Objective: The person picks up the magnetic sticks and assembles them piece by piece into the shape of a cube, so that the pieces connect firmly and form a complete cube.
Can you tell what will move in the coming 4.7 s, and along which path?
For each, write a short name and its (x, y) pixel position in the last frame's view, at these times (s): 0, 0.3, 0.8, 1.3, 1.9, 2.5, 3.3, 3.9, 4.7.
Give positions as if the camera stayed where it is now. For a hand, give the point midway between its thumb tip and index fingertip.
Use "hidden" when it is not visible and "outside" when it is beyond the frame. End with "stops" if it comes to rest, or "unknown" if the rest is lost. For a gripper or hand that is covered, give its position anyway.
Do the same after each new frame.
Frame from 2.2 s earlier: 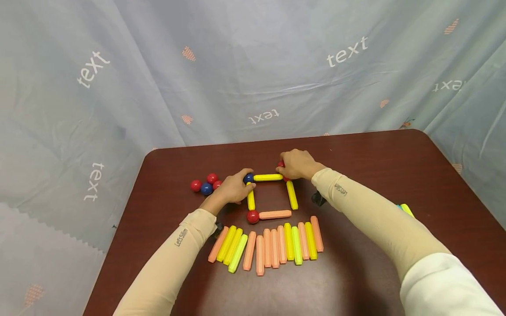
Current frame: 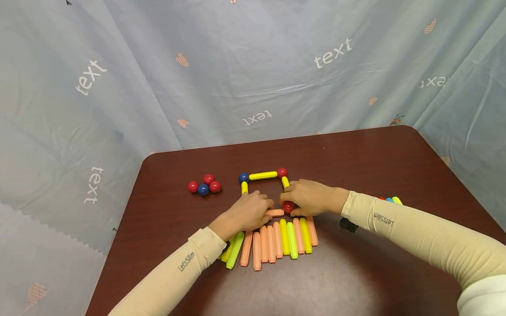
long peach magnetic stick: (312, 231) (312, 231) (312, 231) (312, 231) (312, 231) (312, 231) (313, 231) (316, 234) (286, 187)
left hand: (261, 214) (259, 212) (258, 211) (257, 212) (258, 212) (259, 212) (251, 194) (234, 177) (235, 176)
right hand: (276, 210) (276, 210) (277, 209) (279, 198) (274, 197) (276, 195) (303, 227) (303, 232) (279, 190)

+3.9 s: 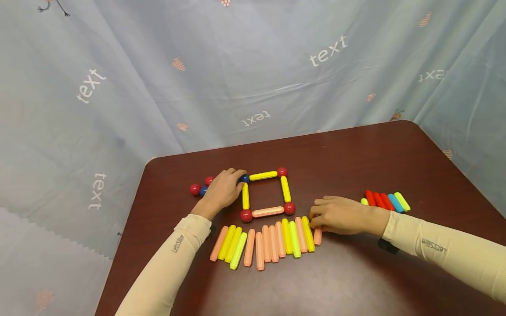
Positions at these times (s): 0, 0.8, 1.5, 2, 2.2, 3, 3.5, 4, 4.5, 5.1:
long peach magnetic stick: (318, 233) (286, 187) (258, 185) (255, 186) (255, 186) (255, 187) (255, 187) (262, 190) stops
left hand: (234, 178) (236, 177) (236, 177) (236, 177) (236, 177) (242, 183) (244, 183) (247, 184) (249, 187) (251, 188)
right hand: (304, 230) (280, 189) (252, 187) (250, 189) (250, 189) (249, 190) (248, 188) (318, 177) (350, 199) (349, 203)

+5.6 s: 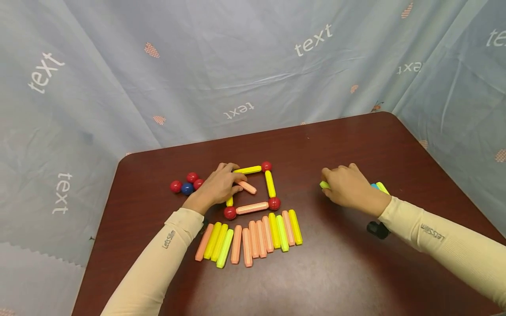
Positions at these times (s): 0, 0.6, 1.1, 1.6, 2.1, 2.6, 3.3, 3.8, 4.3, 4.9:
short lime magnetic stick: (325, 185) (260, 186) (256, 192) (257, 192) (257, 192) (256, 192) (262, 195) stops
long yellow magnetic stick: (296, 227) (296, 227) (296, 227) (296, 227) (296, 227) (296, 227) (296, 227) (296, 227) (296, 227) (307, 220)
left hand: (235, 184) (233, 185) (232, 184) (232, 183) (232, 184) (233, 185) (232, 185) (232, 184) (233, 183) (224, 172)
right hand: (314, 187) (248, 188) (245, 193) (247, 194) (247, 194) (245, 194) (252, 185) (276, 197) (280, 210) (285, 207)

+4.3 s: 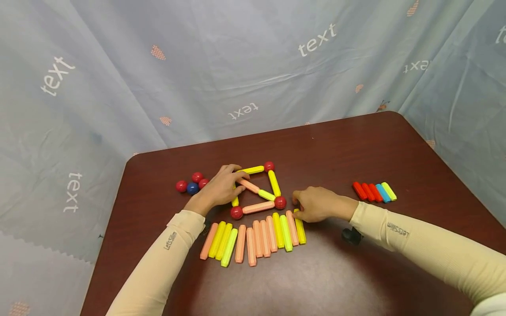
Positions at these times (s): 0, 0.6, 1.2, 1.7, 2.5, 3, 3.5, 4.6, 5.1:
long yellow magnetic stick: (300, 226) (311, 220) (278, 164) (231, 154) (223, 163) stops
left hand: (237, 183) (228, 171) (222, 172) (221, 173) (219, 173) (217, 165) (217, 164) (190, 182) (195, 183)
right hand: (284, 210) (289, 207) (263, 157) (218, 150) (208, 158) stops

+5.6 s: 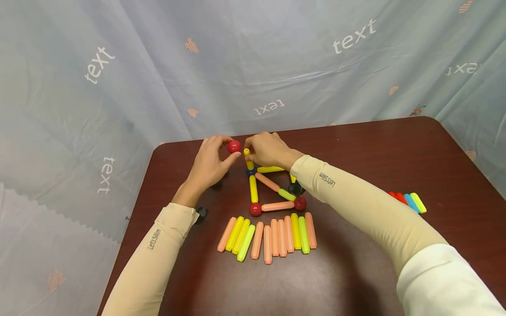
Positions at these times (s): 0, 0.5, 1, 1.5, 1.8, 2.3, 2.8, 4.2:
red magnetic ball: (234, 147) (242, 146) stops
long peach magnetic stick: (311, 230) (311, 230) (311, 230) (311, 230) (311, 230) (312, 230) (328, 226) (291, 143)
left hand: (226, 149) (234, 148) (236, 149) (236, 147) (236, 147) (238, 147) stops
right hand: (235, 155) (237, 157) (238, 158) (259, 159) (286, 185) (300, 216) (306, 211) (279, 138)

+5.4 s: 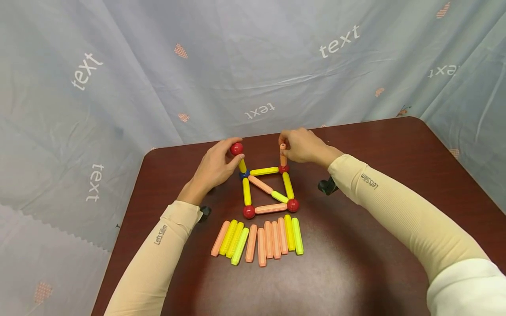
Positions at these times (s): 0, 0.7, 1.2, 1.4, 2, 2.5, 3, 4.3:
red magnetic ball: hidden hidden hidden (222, 171) (218, 165) (247, 126) (280, 141) (283, 142)
left hand: (233, 148) (232, 149) (223, 156) (213, 165) (210, 163) (239, 127) (272, 142) (236, 146)

